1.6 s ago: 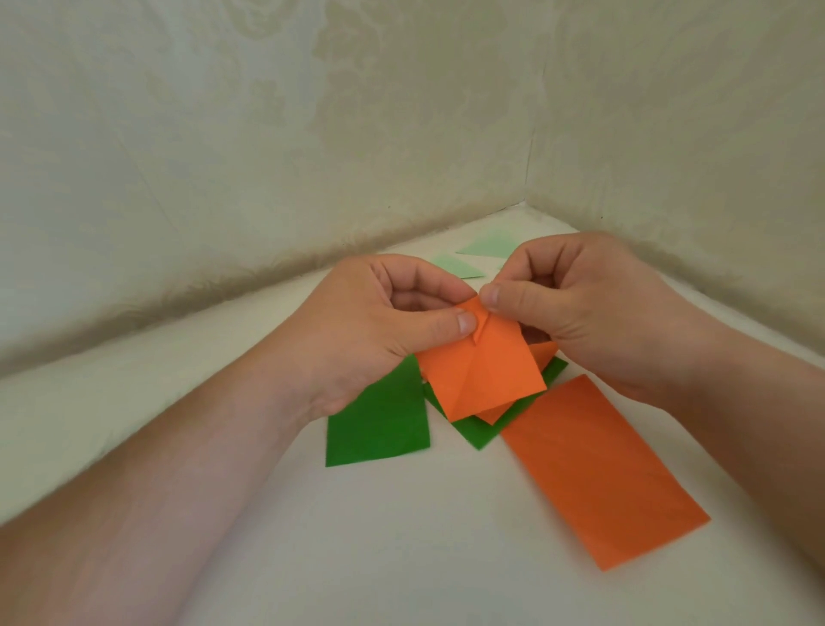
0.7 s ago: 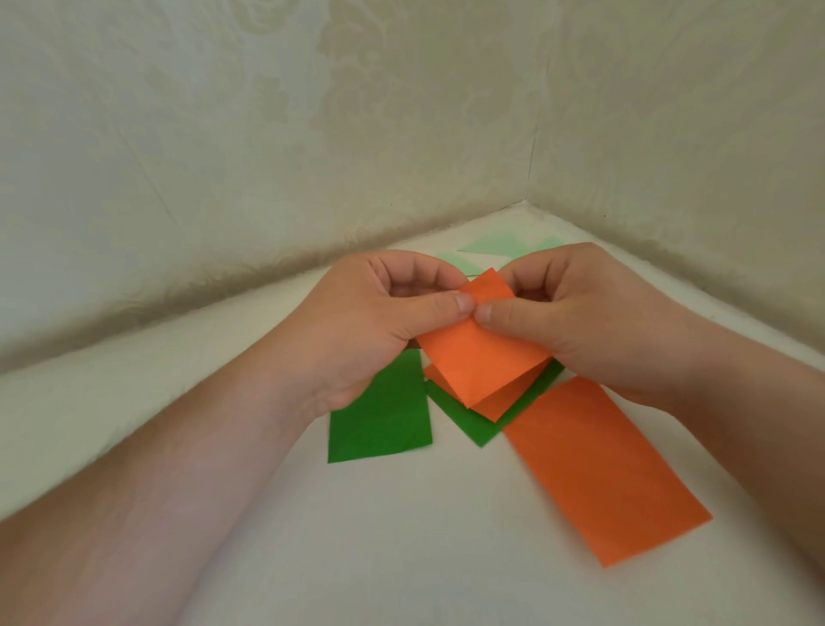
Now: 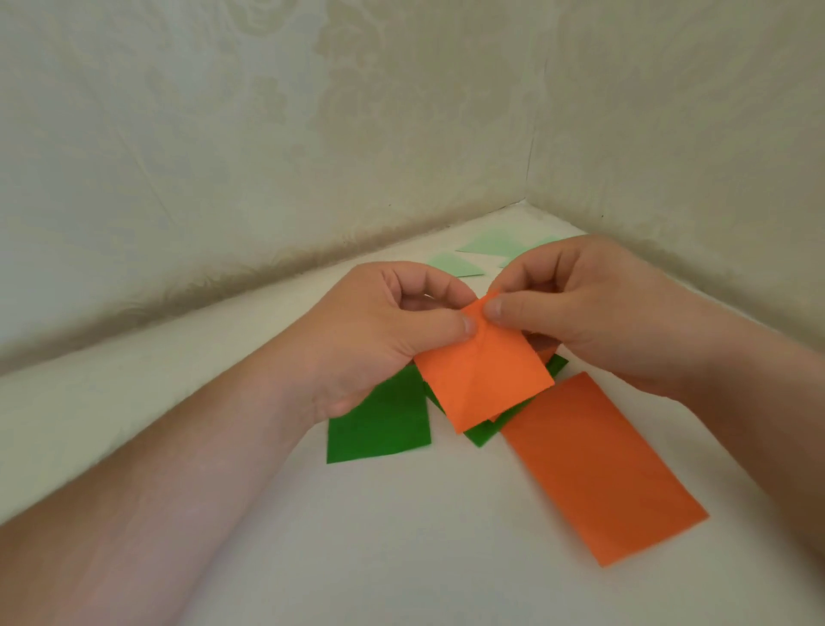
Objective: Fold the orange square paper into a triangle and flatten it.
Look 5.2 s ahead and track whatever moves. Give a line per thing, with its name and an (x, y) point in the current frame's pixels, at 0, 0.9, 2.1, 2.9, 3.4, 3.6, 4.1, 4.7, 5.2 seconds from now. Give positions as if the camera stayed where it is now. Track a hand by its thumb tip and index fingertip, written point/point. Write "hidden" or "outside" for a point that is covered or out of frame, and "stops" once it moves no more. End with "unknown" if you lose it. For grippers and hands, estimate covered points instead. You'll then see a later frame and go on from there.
orange square paper: (483, 364) (462, 317) (453, 289) (464, 292) (473, 287) (475, 275) (479, 298) (477, 343) (470, 327)
left hand: (475, 331)/(479, 312) (468, 305)/(469, 282) (444, 268)/(465, 263) (460, 276)/(458, 247) (451, 275)/(457, 258) (446, 269)/(446, 250) (460, 281)/(476, 274) (477, 289)/(486, 293) (474, 284)/(476, 293)
right hand: (481, 311)/(485, 325) (490, 295)/(499, 314) (492, 301)/(493, 282) (495, 285)/(505, 268) (503, 261)/(504, 244) (511, 251)/(503, 242) (504, 248)/(504, 264) (477, 301)/(491, 313) (471, 304)/(484, 312)

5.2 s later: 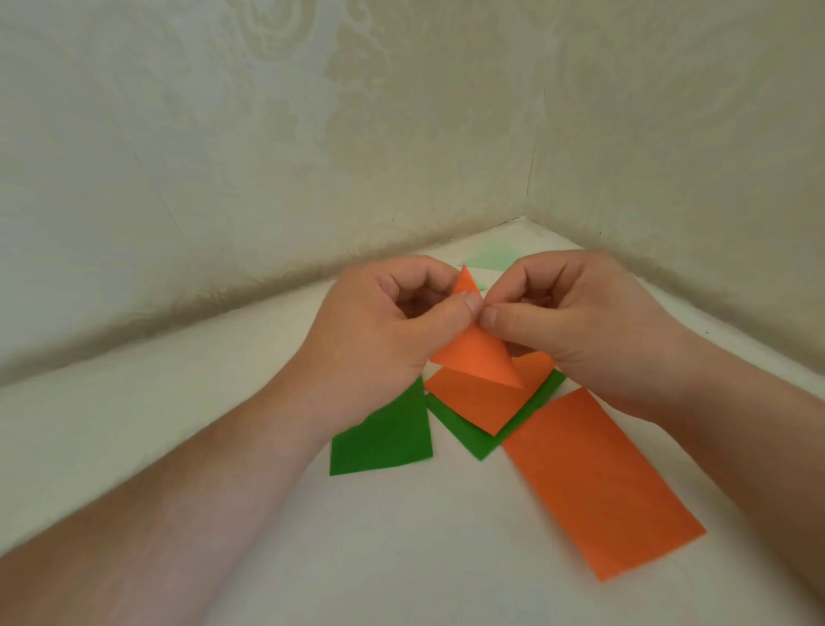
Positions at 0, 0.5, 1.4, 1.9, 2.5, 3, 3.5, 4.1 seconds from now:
orange square paper: (472, 342) (462, 319) (421, 276) (461, 327) (485, 324) (514, 295) (523, 312) (498, 324)
left hand: (476, 300)/(478, 309) (465, 291)/(472, 301) (444, 272)/(452, 284) (469, 304)/(476, 297) (429, 260)/(475, 297) (465, 293)/(467, 275) (471, 312)/(488, 302) (459, 314)/(470, 311)
right hand: (473, 320)/(486, 328) (486, 323)/(496, 334) (462, 322)/(480, 332) (489, 324)/(501, 337) (518, 315)/(520, 326) (520, 280)/(502, 308) (494, 304)/(493, 312) (513, 301)/(497, 310)

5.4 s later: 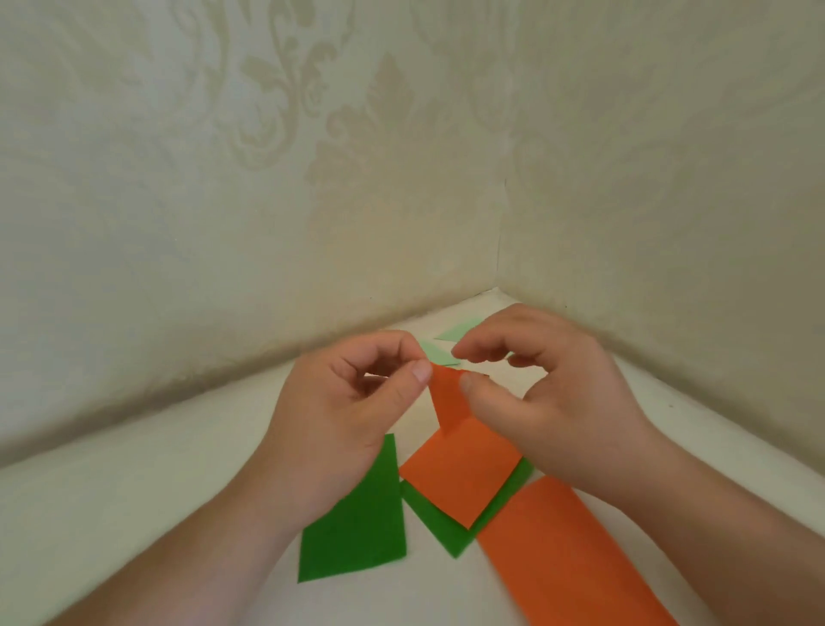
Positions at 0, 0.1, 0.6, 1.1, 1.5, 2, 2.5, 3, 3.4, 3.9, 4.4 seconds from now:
orange square paper: (452, 396) (464, 400) (486, 411) (422, 357) (470, 398) (462, 417) (464, 432) (413, 409) (421, 429) (440, 420) (425, 455)
left hand: (430, 367)/(434, 373) (446, 376)/(452, 384) (433, 381)/(436, 388) (371, 330)/(370, 331) (406, 375)/(420, 360) (416, 394)/(428, 394) (425, 398)/(426, 401) (374, 372)/(379, 386) (398, 391)/(406, 394) (373, 353)/(386, 354) (426, 385)/(429, 394)
right hand: (465, 378)/(455, 362) (457, 380)/(453, 376) (456, 385)/(453, 391) (522, 336)/(514, 326) (487, 351)/(481, 328) (484, 368)/(481, 368) (451, 397)/(448, 401) (494, 380)/(489, 386) (459, 381)/(449, 362) (465, 368)/(466, 383) (442, 384)/(438, 390)

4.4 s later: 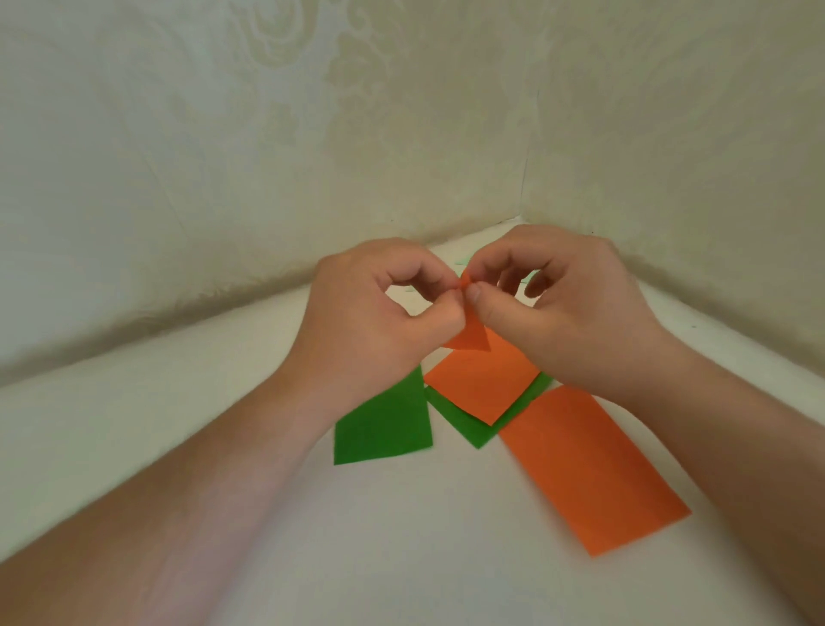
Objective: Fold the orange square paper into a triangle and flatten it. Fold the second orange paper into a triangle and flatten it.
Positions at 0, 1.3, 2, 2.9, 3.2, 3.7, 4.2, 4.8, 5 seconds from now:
orange square paper: (470, 325) (475, 265) (518, 291) (515, 291) (515, 291) (515, 291) hidden hidden hidden
orange rectangular paper: (486, 374) (486, 374) (486, 374) (486, 374) (504, 384) (487, 357) (470, 263) (476, 259) (481, 273)
left hand: (456, 291)/(460, 298) (440, 298)/(438, 253) (497, 360)/(497, 335) (445, 313)/(483, 305) (518, 401)/(503, 315) (503, 354)/(488, 296) (453, 274)/(455, 246) (440, 302)/(458, 244) (444, 297)/(467, 255)
right hand: (471, 291)/(469, 294) (530, 274)/(528, 284) (558, 298)/(559, 310) (562, 248)/(536, 245) (524, 312)/(526, 327) (489, 335)/(498, 341) (519, 278)/(517, 293) (512, 285)/(516, 291) (516, 268)/(495, 264)

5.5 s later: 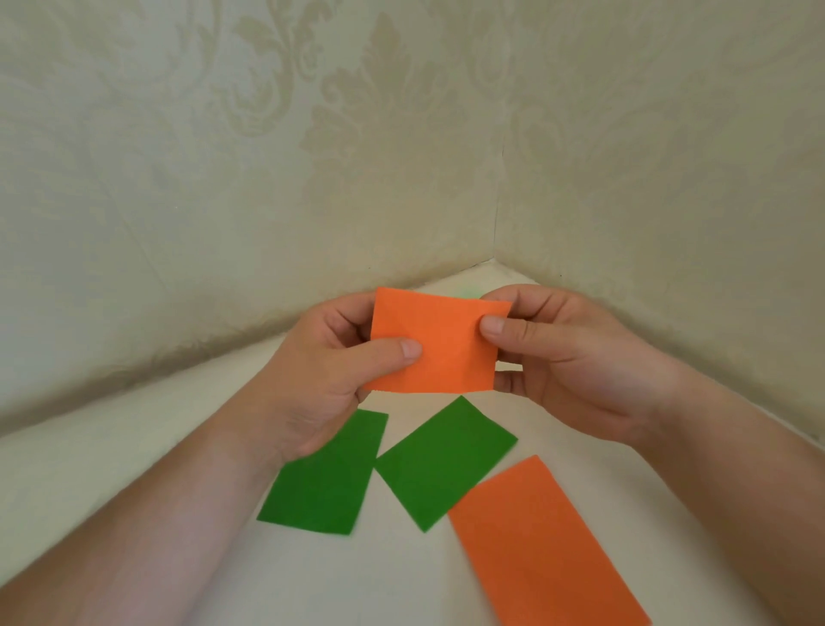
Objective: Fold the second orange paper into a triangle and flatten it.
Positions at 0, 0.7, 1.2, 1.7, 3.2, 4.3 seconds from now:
orange rectangular paper: (436, 342) (419, 354) (433, 359) (440, 341) (463, 312) (462, 321)
left hand: (415, 351)/(430, 314) (409, 317)/(389, 253) (412, 308)/(414, 324) (409, 305)/(434, 316) (442, 363)/(448, 339) (432, 330)/(427, 309)
right hand: (473, 331)/(479, 328) (455, 393)/(424, 365) (453, 386)/(435, 365) (459, 373)/(444, 365) (467, 331)/(478, 335) (453, 337)/(476, 331)

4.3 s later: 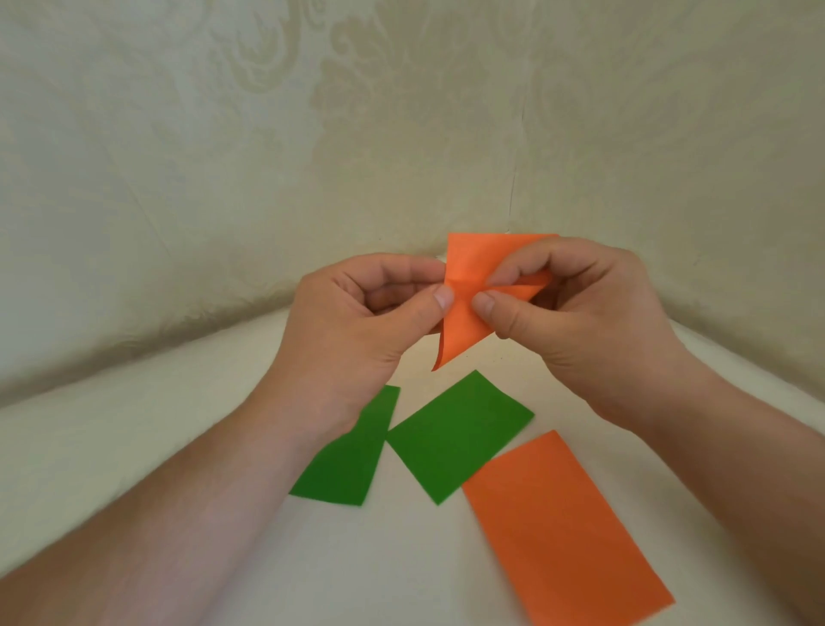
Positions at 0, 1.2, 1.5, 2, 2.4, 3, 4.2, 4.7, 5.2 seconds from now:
orange rectangular paper: (483, 287) (478, 278) (464, 268) (461, 271) (461, 270) (465, 288) (464, 275) (459, 273) (458, 269)
left hand: (450, 299)/(444, 277) (438, 291)/(447, 294) (428, 283)/(444, 290) (436, 286)/(433, 304) (427, 290)/(429, 301) (436, 302)/(440, 313) (435, 299)/(440, 310) (426, 292)/(430, 301) (424, 290)/(426, 298)
right hand: (472, 306)/(497, 300) (470, 301)/(480, 246) (464, 303)/(481, 318) (467, 301)/(476, 309) (467, 298)/(481, 308) (473, 299)/(504, 316) (464, 317)/(468, 331) (457, 338)/(476, 354) (454, 344)/(461, 360)

